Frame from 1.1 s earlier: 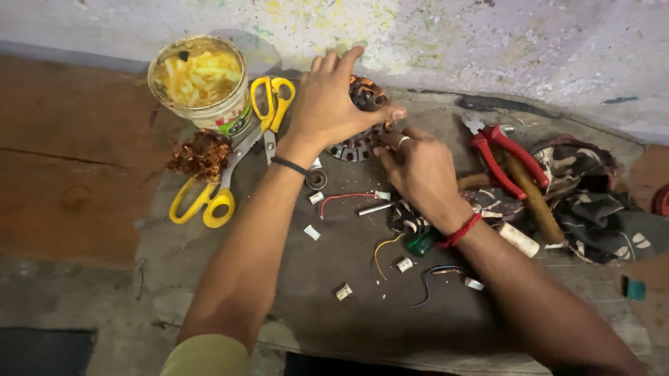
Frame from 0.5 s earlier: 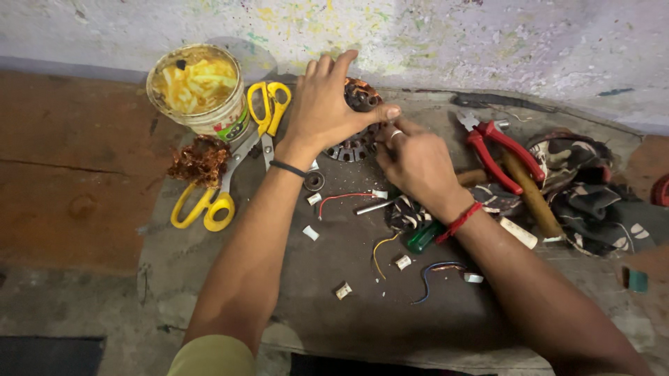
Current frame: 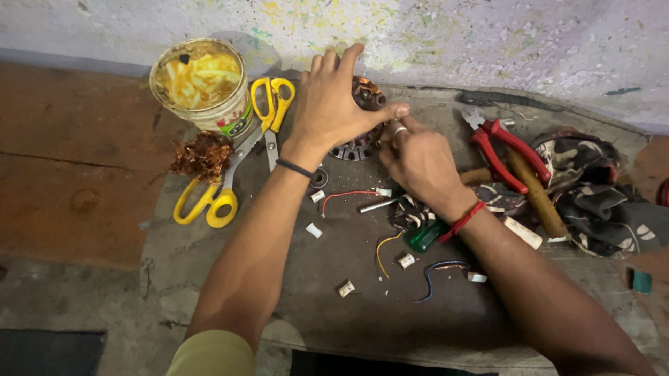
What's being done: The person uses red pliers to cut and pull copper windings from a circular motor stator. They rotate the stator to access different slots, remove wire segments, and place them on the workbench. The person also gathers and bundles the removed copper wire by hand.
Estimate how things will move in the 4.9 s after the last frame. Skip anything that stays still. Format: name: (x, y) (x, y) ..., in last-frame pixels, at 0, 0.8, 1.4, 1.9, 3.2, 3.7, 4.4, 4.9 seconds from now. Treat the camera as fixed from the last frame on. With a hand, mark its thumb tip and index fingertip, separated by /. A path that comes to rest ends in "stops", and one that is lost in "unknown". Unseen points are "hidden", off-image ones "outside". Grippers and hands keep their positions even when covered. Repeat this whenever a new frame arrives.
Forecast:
circular motor stator with shaft and copper windings: (358, 121) (357, 122) (357, 122) (357, 122) (361, 122) (368, 123) (354, 124) (354, 135)
small camouflage cloth rag: (412, 213) (412, 213) (412, 213) (412, 213) (412, 213) (412, 213) (416, 208) (447, 131)
left hand: (405, 113)/(356, 42) (404, 114)/(355, 46) (405, 112)/(355, 47) (406, 111)/(354, 47) (336, 43)/(332, 48) (333, 46)/(339, 51) (373, 67)/(312, 50) (389, 137)/(351, 99)
right hand: (385, 147)/(391, 137) (379, 149)/(390, 139) (380, 152)/(385, 142) (380, 151)/(388, 140) (385, 142)/(402, 115) (399, 138)/(408, 129) (424, 205)/(411, 168) (437, 128)/(461, 111)

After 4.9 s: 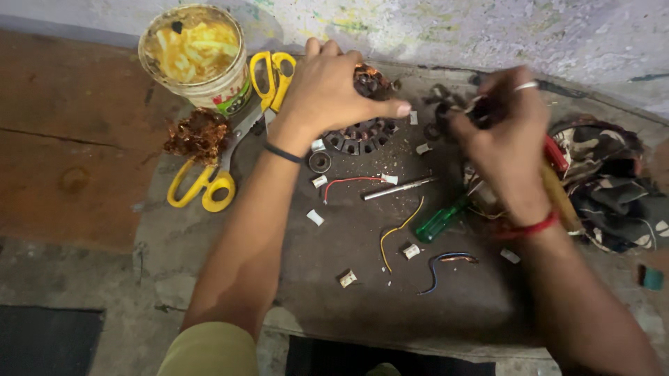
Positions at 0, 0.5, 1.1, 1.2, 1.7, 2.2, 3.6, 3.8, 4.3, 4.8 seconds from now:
circular motor stator with shaft and copper windings: (360, 115) (359, 111) (380, 113) (381, 113) (382, 114) (380, 109) (382, 109) (383, 108) (379, 109) (373, 115)
small camouflage cloth rag: (460, 113) (416, 112) (419, 138) (418, 137) (476, 116) (413, 145) (394, 157) (438, 137) (410, 183) (391, 182)
left hand: (397, 118)/(357, 75) (393, 103)/(363, 67) (420, 105)/(370, 66) (420, 104)/(370, 65) (418, 104)/(373, 71) (419, 96)/(363, 65) (422, 94)/(359, 66) (422, 89)/(358, 59) (407, 81)/(356, 72) (361, 68)/(354, 84)
right hand: (450, 110)/(477, 91) (403, 132)/(415, 108) (419, 119)/(426, 122) (415, 127)/(423, 129) (472, 95)/(467, 99) (412, 148)/(401, 129) (416, 154)/(406, 132) (443, 124)/(432, 105) (422, 178)/(412, 177) (522, 69)/(518, 112)

